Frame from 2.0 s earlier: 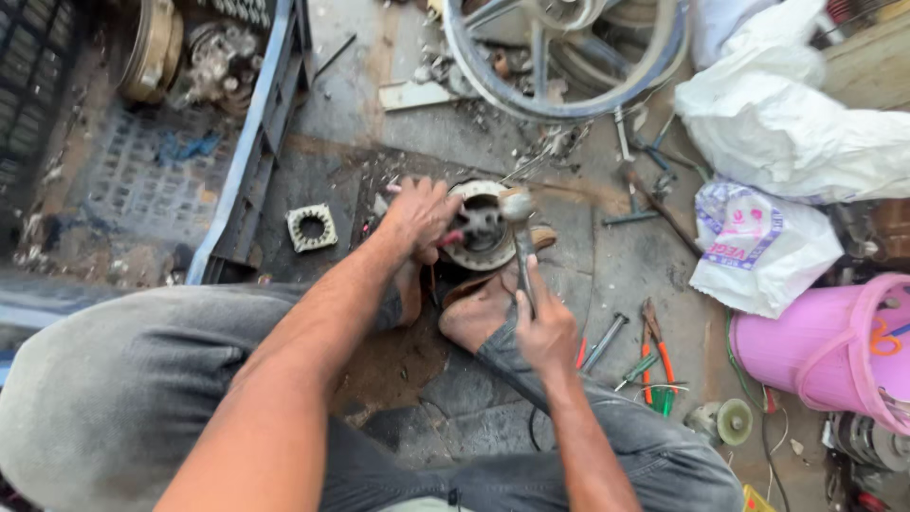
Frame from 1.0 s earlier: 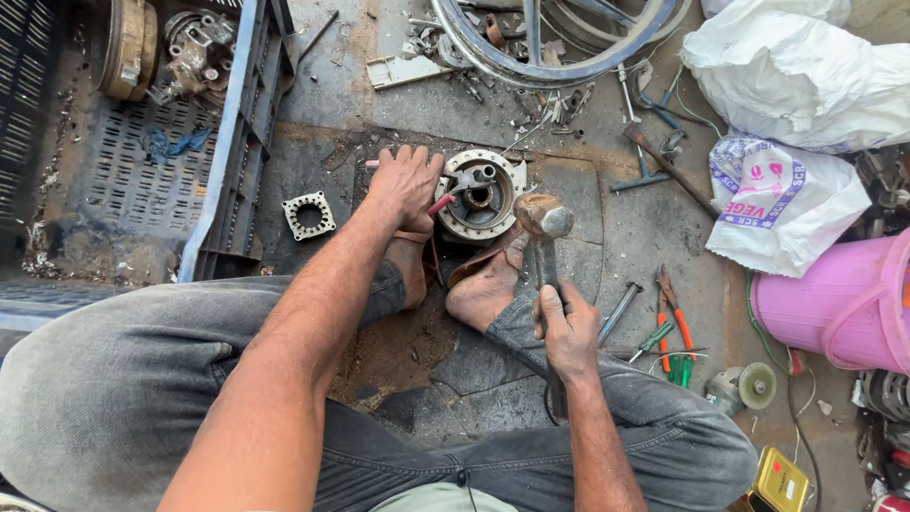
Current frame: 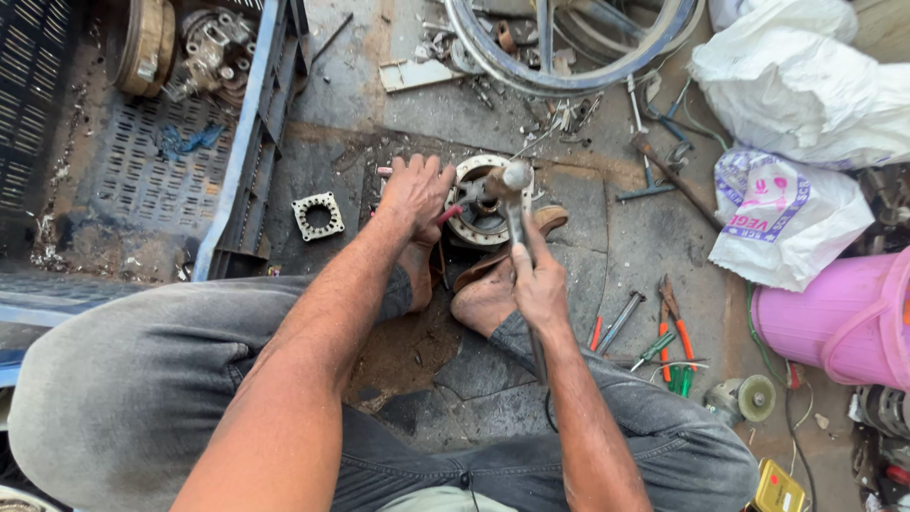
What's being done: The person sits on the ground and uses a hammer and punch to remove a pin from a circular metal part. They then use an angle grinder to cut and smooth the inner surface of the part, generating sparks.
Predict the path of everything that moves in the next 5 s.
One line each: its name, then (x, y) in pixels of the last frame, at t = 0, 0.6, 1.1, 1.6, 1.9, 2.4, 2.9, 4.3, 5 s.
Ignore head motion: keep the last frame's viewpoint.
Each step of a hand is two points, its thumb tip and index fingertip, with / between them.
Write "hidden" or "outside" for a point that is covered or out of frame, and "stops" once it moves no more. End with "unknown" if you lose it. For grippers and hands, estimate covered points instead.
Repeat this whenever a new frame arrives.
metal-handled hammer: (520, 249) (545, 234) (576, 324) (563, 321) (557, 320) (564, 314) (571, 297) (575, 279) (565, 211)
pink-handled pliers: (445, 199) (448, 196) (459, 202) (449, 185) (437, 180) (434, 170) (439, 165) (446, 165) (447, 156)
short steel socket punch: (499, 196) (496, 184) (508, 178) (503, 166) (496, 164) (496, 155) (502, 150) stops
left hand: (428, 230)/(440, 178) (444, 216)/(448, 169) (458, 225)/(450, 176) (444, 217)/(441, 165) (426, 222)/(430, 157) (418, 212)/(427, 147) (424, 208)/(434, 137) (426, 206)/(440, 133) (427, 199)/(443, 128)
right hand: (520, 246)/(529, 211) (541, 237)/(560, 195) (577, 317)/(563, 324) (557, 311)/(549, 324) (550, 310)/(542, 320) (555, 303)/(548, 312) (563, 290)/(554, 296) (565, 277)/(560, 265) (552, 218)/(574, 172)

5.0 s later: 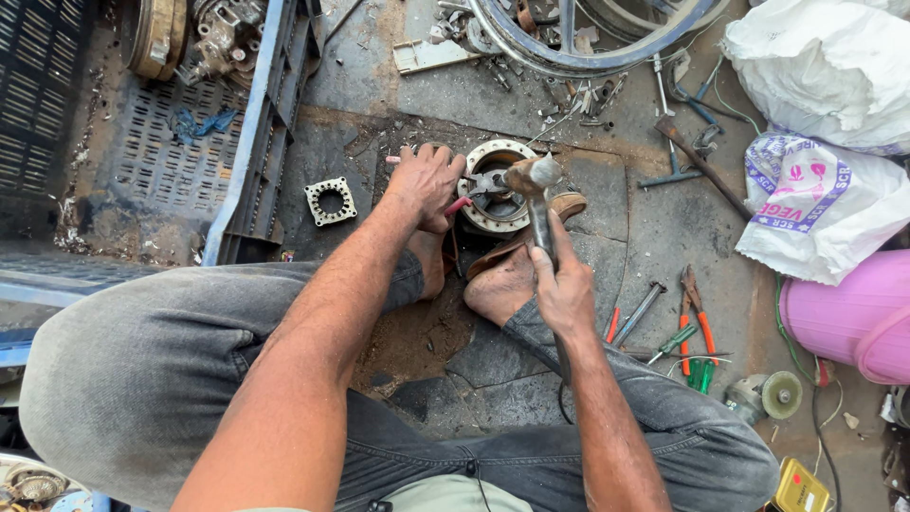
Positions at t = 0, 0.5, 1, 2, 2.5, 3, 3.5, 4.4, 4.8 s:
metal-handled hammer: (545, 246) (547, 242) (547, 240) (552, 239) (560, 234) (674, 218) (616, 244) (567, 307) (566, 307)
pink-handled pliers: (454, 189) (461, 193) (462, 189) (468, 189) (471, 186) (479, 185) (484, 193) (503, 220) (551, 288)
short steel socket punch: (500, 181) (505, 182) (505, 180) (509, 178) (516, 175) (523, 176) (519, 183) (528, 210) (564, 270)
left hand: (436, 224)/(450, 166) (445, 228)/(457, 171) (444, 225)/(459, 166) (448, 229)/(463, 164) (453, 221)/(467, 164) (459, 218)/(476, 162) (473, 211)/(480, 162) (502, 236)/(500, 203) (543, 316)/(537, 278)
right hand: (533, 251)/(554, 213) (540, 248)/(558, 209) (538, 242)/(557, 205) (546, 240)/(564, 205) (555, 234)/(573, 197) (671, 244)/(701, 203) (624, 247)/(599, 274) (587, 294)/(576, 299) (579, 305)/(589, 293)

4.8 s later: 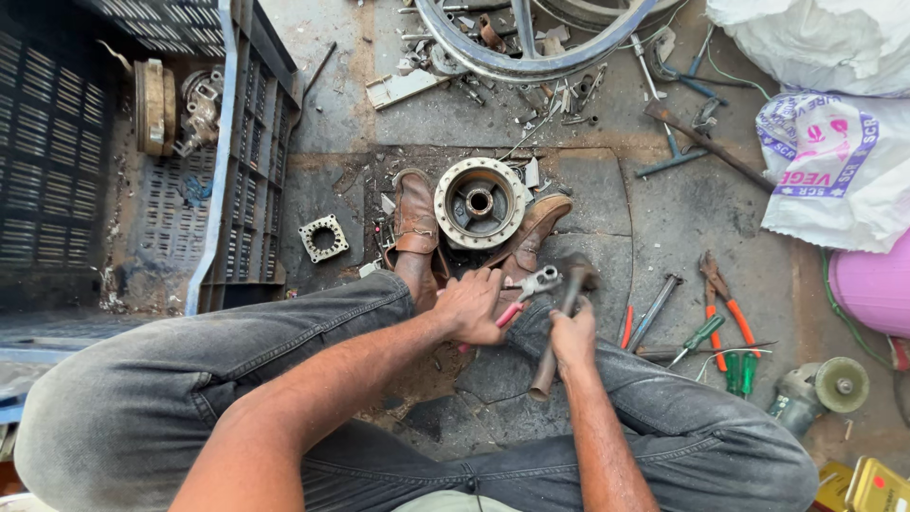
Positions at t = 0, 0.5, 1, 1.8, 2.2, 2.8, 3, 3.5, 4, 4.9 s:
metal-handled hammer: (564, 313) (552, 331) (567, 273) stops
pink-handled pliers: (506, 299) (549, 324) (653, 360) (652, 386) (645, 375) (644, 351) (643, 350) (643, 344) (641, 341) (648, 336)
round metal wheel hub: (479, 203) (479, 203) (479, 203) (507, 290) (533, 356) (555, 358) (554, 362) (558, 368) (561, 356) (564, 373)
short steel socket punch: (549, 274) (578, 281) (683, 315) stops
left hand: (497, 331)/(491, 289) (551, 366)/(532, 273) (506, 284)/(500, 233) (492, 286)/(508, 277) (482, 334)/(516, 331) (508, 338)/(531, 339) (514, 343)/(534, 345) (513, 342)/(534, 343) (506, 330)/(529, 333) (518, 341)/(539, 338)
right hand: (554, 312)/(569, 298) (581, 315)/(556, 298) (678, 326)/(656, 332) (671, 351)/(651, 358) (665, 342)/(646, 348) (656, 324)/(637, 330) (656, 324)/(636, 331) (656, 319)/(636, 325) (654, 316)/(633, 322) (656, 310)/(638, 317)

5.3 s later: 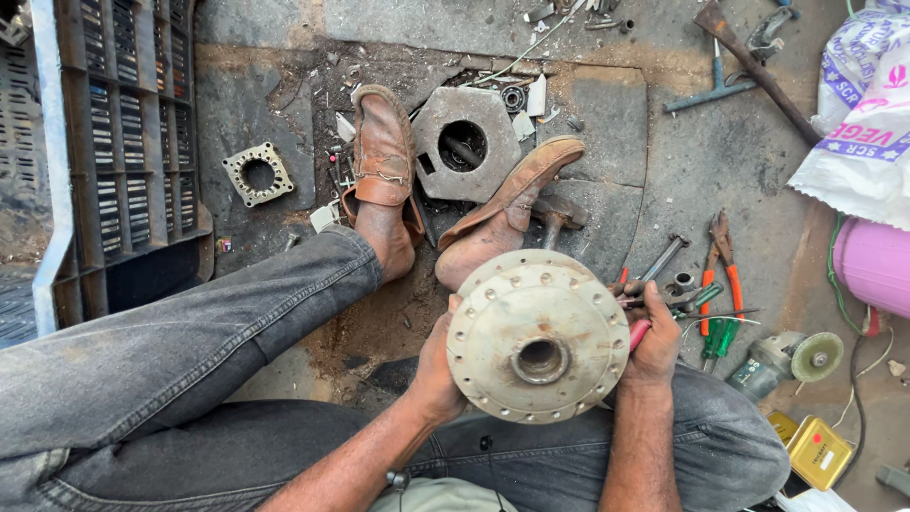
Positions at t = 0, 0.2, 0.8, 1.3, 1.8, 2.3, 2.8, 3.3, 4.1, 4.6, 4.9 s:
pink-handled pliers: (641, 316) (640, 315) (631, 315) (633, 312) (621, 313) (631, 323) (636, 321) (639, 315) (646, 307) (643, 300) (643, 300)
round metal wheel hub: (537, 337) (537, 326) (527, 306) (521, 299) (481, 256) (458, 232) (467, 231) (508, 230) (508, 254) (507, 259) (505, 263)
left hand: (449, 304)/(505, 306) (452, 301)/(510, 314) (450, 292)/(500, 291) (441, 279)/(494, 281) (437, 262)/(465, 262) (461, 250)/(454, 222) (481, 255)/(471, 235) (467, 273)/(481, 221) (437, 307)/(467, 243) (425, 295)/(474, 249) (397, 315)/(470, 247)
right hand: (656, 285)/(631, 291) (655, 285)/(630, 289) (656, 281)/(631, 287) (657, 277)/(633, 284) (657, 276)/(632, 283) (663, 286)/(642, 293) (670, 283)/(647, 291) (667, 279)/(649, 287) (677, 269)/(654, 274) (673, 262)/(647, 271) (675, 262)/(648, 271)

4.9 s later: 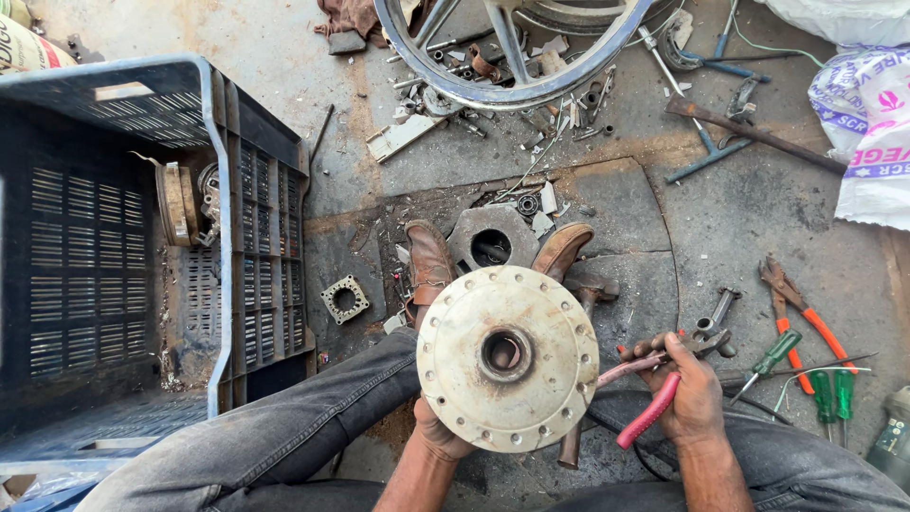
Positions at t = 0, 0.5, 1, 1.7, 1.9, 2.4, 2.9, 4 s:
pink-handled pliers: (658, 374) (656, 373) (657, 376) (659, 384) (653, 382) (651, 385) (647, 383) (638, 394)
round metal wheel hub: (508, 357) (501, 346) (502, 318) (495, 292) (490, 291) (488, 296) (486, 291) (464, 299)
left hand: (431, 403)/(485, 349) (425, 385)/(482, 340) (512, 374)/(507, 337) (501, 339)/(511, 317) (493, 342)/(498, 319) (483, 321)/(432, 304) (463, 312)/(437, 293) (447, 317)/(426, 307)
right hand: (677, 335)/(654, 347) (673, 335)/(655, 344) (674, 338)/(655, 347) (675, 348)/(660, 354) (673, 346)/(656, 355) (671, 346)/(655, 357) (668, 347)/(649, 356) (661, 354)/(640, 365)

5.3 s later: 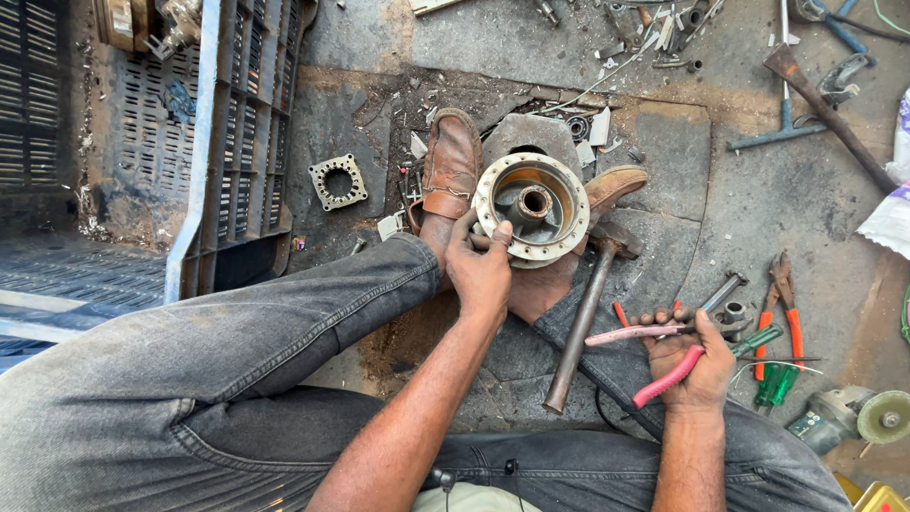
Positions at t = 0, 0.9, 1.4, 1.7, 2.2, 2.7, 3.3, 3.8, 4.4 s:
round metal wheel hub: (530, 208) (533, 215) (554, 221) (554, 222) (554, 219) (552, 218) (548, 218) (552, 215) (542, 216)
left hand: (509, 227)/(480, 210) (503, 225)/(476, 205) (519, 236)/(503, 210) (519, 236)/(505, 214) (520, 233)/(505, 211) (521, 229)/(504, 205) (519, 227)/(493, 200) (514, 219)/(497, 201) (500, 219)/(486, 207)

